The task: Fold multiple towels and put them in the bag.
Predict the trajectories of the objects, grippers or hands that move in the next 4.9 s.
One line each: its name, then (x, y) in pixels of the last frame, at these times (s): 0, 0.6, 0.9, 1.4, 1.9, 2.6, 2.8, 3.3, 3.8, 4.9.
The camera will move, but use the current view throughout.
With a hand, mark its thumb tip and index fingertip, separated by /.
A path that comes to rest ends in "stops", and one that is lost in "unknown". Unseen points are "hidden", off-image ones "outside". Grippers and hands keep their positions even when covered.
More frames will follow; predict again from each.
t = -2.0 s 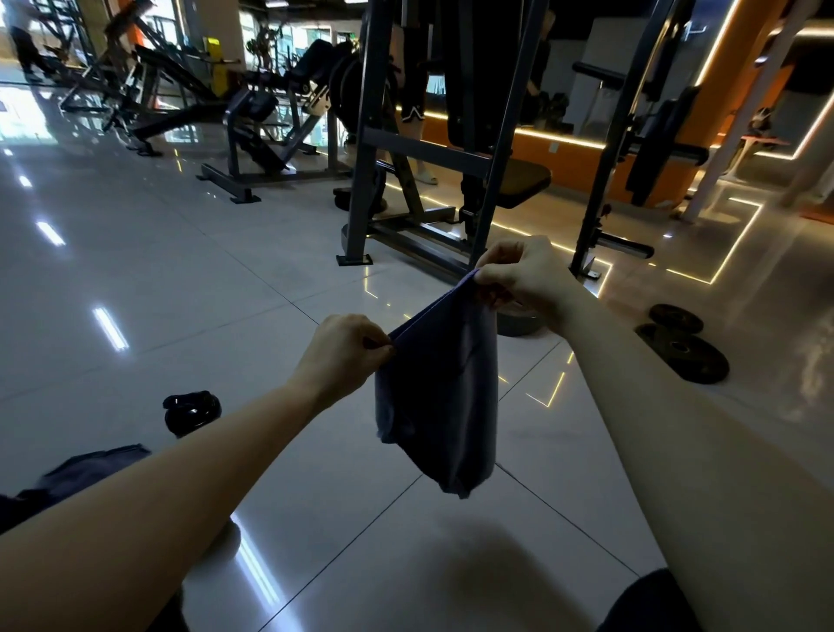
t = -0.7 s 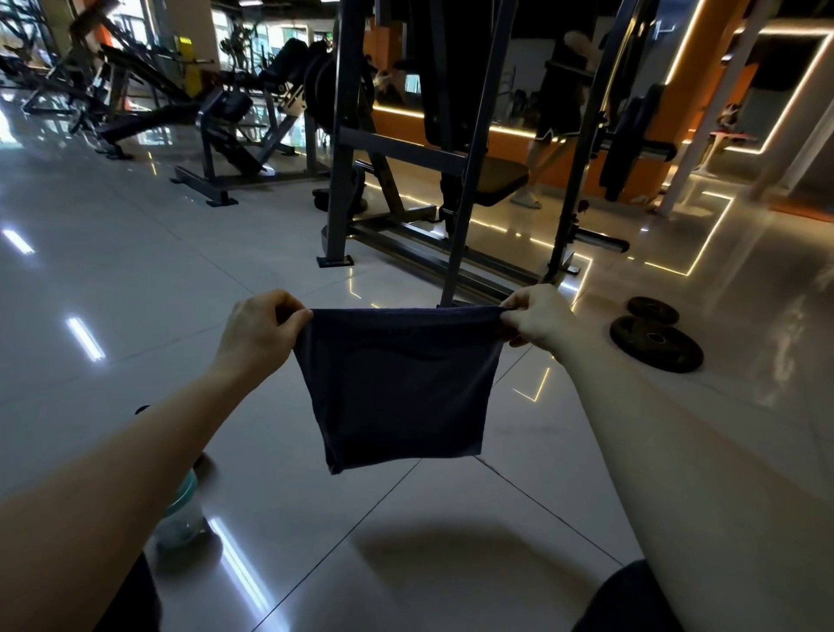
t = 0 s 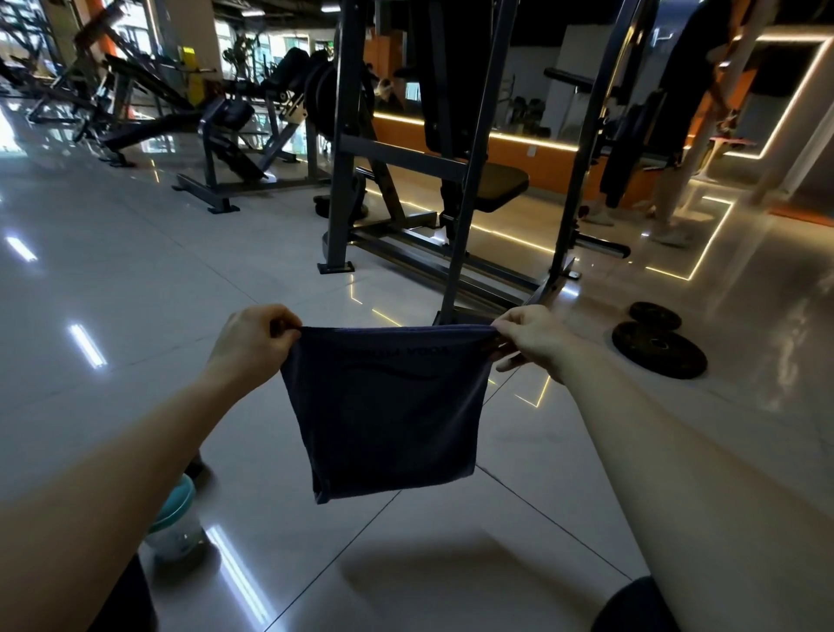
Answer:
blue-purple yoga towel: (390, 405) (389, 395) (401, 403) (400, 413) (398, 383) (374, 433) (372, 414) (371, 451) outside (385, 613)
left hand: (292, 329)/(301, 328) (290, 329)/(291, 335) (297, 332)/(290, 351) (297, 331)/(295, 345) (295, 340)/(290, 346) (295, 361)/(285, 363) (291, 356)/(275, 353) (282, 456)/(283, 455) outside (301, 584)/(300, 579)
right hand: (498, 325)/(489, 332) (494, 324)/(489, 329) (499, 315)/(493, 327) (500, 312)/(491, 325) (495, 315)/(490, 325) (483, 369)/(475, 374) (467, 358)/(464, 355) (459, 438)/(453, 441) outside (468, 558)/(465, 557)

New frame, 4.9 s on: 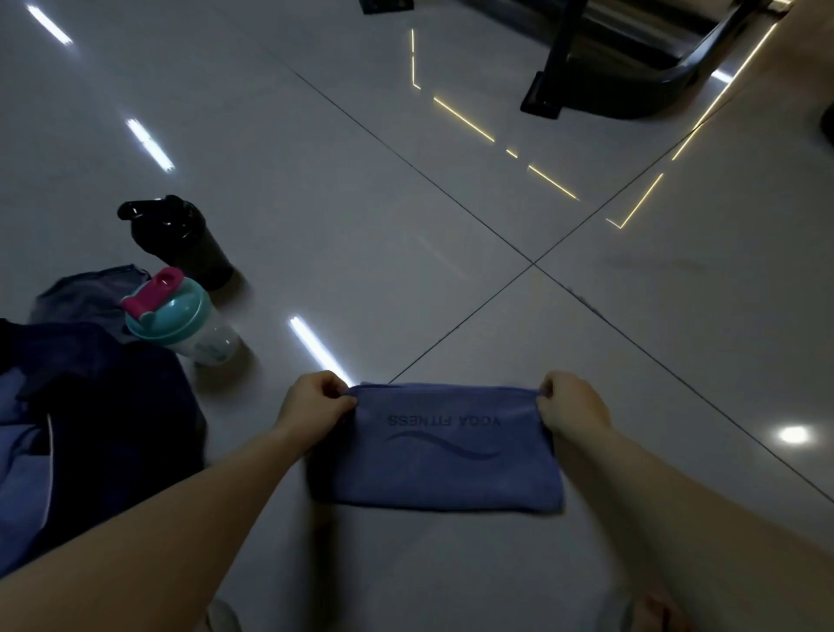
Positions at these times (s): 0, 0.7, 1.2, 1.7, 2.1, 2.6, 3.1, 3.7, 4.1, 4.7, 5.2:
left hand: (348, 407)/(346, 404) (365, 419)/(359, 410) (367, 414)/(383, 413) (334, 395)/(340, 390) (350, 385)/(343, 399) (374, 408)/(349, 409) (367, 394)/(357, 400) (384, 442)/(380, 447) (349, 417)/(347, 426) (437, 439)/(422, 392) (403, 421)/(359, 379)
right hand: (547, 401)/(543, 399) (492, 415)/(499, 393) (505, 411)/(502, 390) (503, 412)/(501, 390) (502, 412)/(500, 390) (501, 412)/(501, 390) (503, 411)/(502, 390) (503, 411)/(502, 390) (502, 412)/(502, 392) (484, 435)/(482, 399) (510, 431)/(538, 394)

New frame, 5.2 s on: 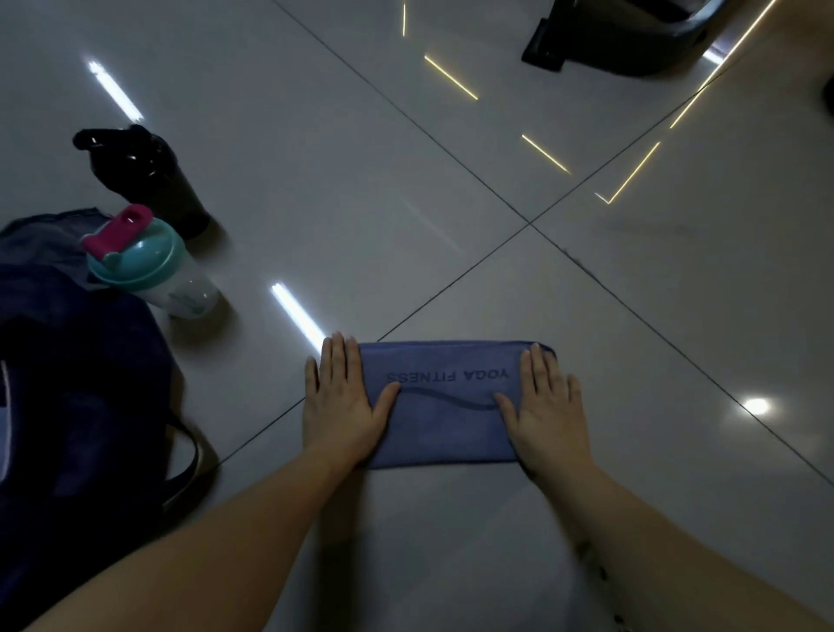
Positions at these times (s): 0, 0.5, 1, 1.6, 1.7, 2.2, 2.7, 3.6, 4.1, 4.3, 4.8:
blue-purple yoga towel: (443, 403) (440, 406) (424, 412) (393, 280) (385, 240) (388, 436) (390, 423) (396, 408) (399, 413) (400, 417) (399, 364)
left hand: (393, 380)/(347, 337) (378, 428)/(336, 416) (368, 432)/(349, 427) (317, 266)/(314, 242) (311, 241)/(297, 213) (345, 507)/(333, 492) (327, 403)/(332, 397) (337, 369)/(331, 365) (357, 384)/(356, 361) (358, 383)/(356, 374) (357, 366)/(344, 352)
right hand: (501, 391)/(530, 355) (426, 363)/(422, 329) (394, 374)/(396, 366) (434, 247)/(428, 218) (452, 216)/(434, 174) (452, 481)/(454, 467) (442, 384)/(442, 384) (435, 368)/(450, 353) (426, 386)/(424, 366) (429, 386)/(432, 373) (444, 358)/(436, 350)

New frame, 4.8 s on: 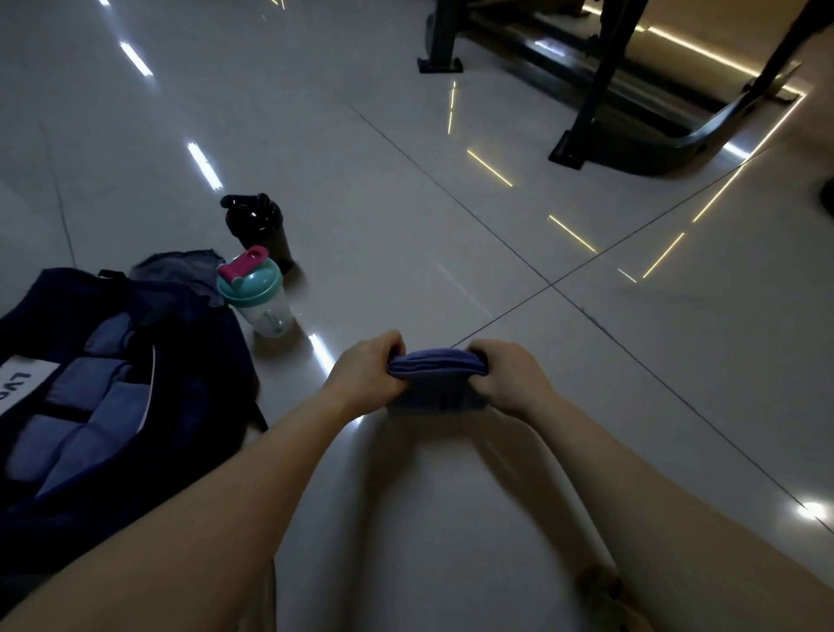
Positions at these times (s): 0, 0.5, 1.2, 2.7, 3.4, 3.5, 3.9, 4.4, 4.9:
blue-purple yoga towel: (438, 379) (433, 458) (442, 478) (448, 502) (416, 502) (417, 507) (430, 507) (435, 456) (389, 349)
left hand: (404, 377)/(396, 365) (385, 440)/(388, 430) (372, 491)/(395, 468) (409, 552)/(410, 520) (414, 519)/(390, 470) (407, 526)/(386, 468) (404, 544)/(415, 482) (419, 467)/(416, 443) (352, 249)/(344, 300)
right hand: (475, 378)/(468, 371) (475, 431)/(470, 421) (484, 463)/(485, 424) (475, 506)/(503, 512) (436, 510)/(434, 458) (431, 541)/(435, 464) (446, 520)/(435, 460) (454, 472)/(454, 461) (401, 367)/(401, 343)

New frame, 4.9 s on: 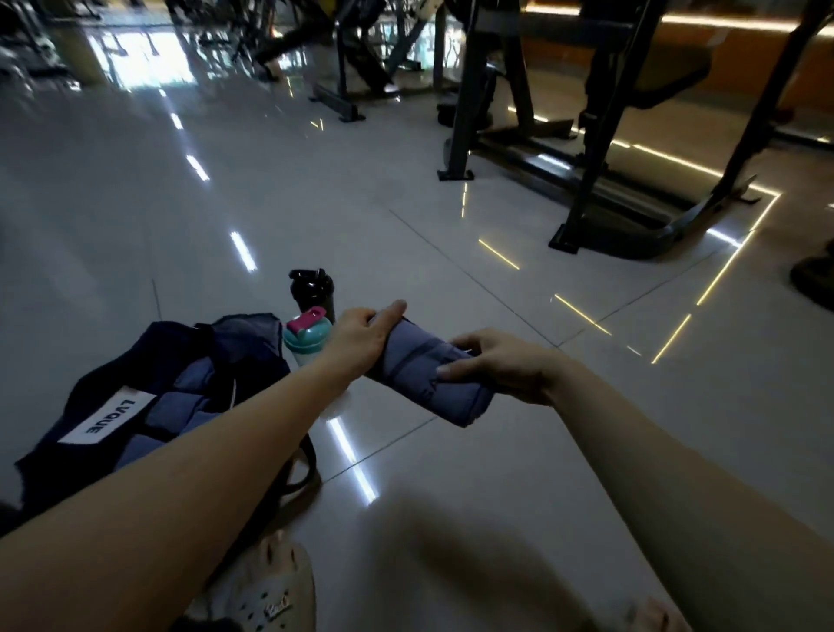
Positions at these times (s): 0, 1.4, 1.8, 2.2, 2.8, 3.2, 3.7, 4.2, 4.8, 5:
blue-purple yoga towel: (427, 371) (212, 336) (210, 360) (214, 362) (229, 371) (228, 359) (232, 363) (241, 367) (228, 377) (228, 377)
navy duffel bag: (163, 424) (202, 459) (208, 469) (213, 478) (212, 474) (209, 467) (216, 472) (214, 466) stops
left hand: (403, 299)/(394, 337) (196, 348)/(202, 344) (198, 380)/(205, 365) (210, 384)/(200, 330) (222, 392)/(221, 345) (216, 385)/(223, 351) (222, 389)/(232, 354) (226, 385)/(238, 363) (170, 379)/(165, 380) (164, 363)/(156, 370)
right hand: (438, 379)/(437, 367) (210, 348)/(220, 342) (194, 360)/(228, 359) (217, 371)/(246, 357) (255, 362)/(257, 362) (267, 324)/(266, 331) (257, 343)/(264, 333) (273, 337)/(265, 336) (191, 432)/(212, 421) (175, 441)/(206, 410)

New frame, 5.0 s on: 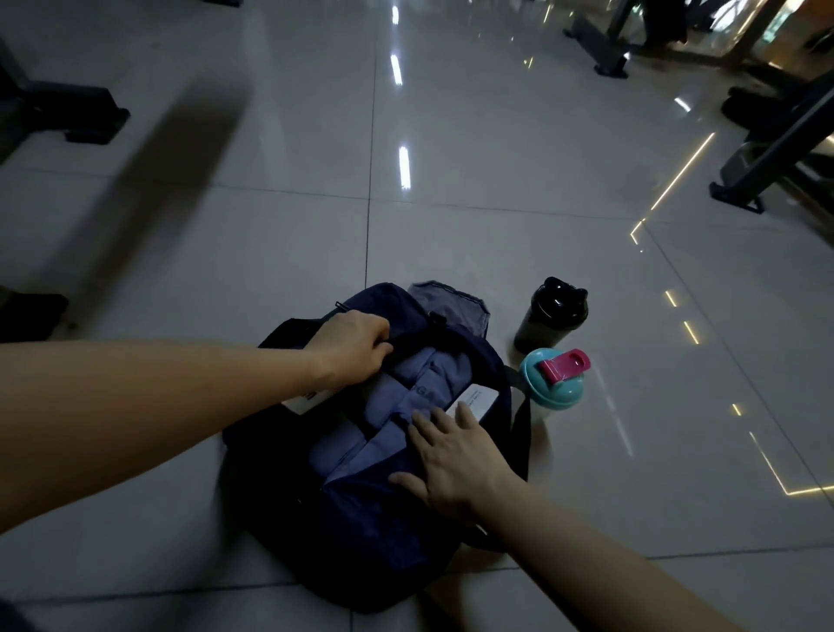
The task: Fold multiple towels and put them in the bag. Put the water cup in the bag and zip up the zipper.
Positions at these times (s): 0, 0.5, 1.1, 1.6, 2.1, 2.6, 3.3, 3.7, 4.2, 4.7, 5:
navy duffel bag: (371, 443) (366, 445) (366, 466) (476, 606) outside outside outside outside outside outside outside
clear shaker cup with teal lid: (551, 379) (551, 379) (551, 379) (551, 379) (551, 379) (551, 379) (551, 379) (571, 381) (596, 414) outside outside
left hand: (391, 342)/(382, 348) (371, 359)/(365, 360) (368, 365)/(362, 370) (476, 465)/(477, 479) outside outside (712, 500)/(711, 503) (605, 423)/(608, 339) (641, 447)/(629, 385) outside/(786, 600) outside
right hand: (391, 470)/(409, 416) (399, 455)/(429, 449) (448, 453)/(444, 426) (661, 505)/(639, 491) outside outside outside (680, 609)/(671, 585) outside/(755, 618) outside outside

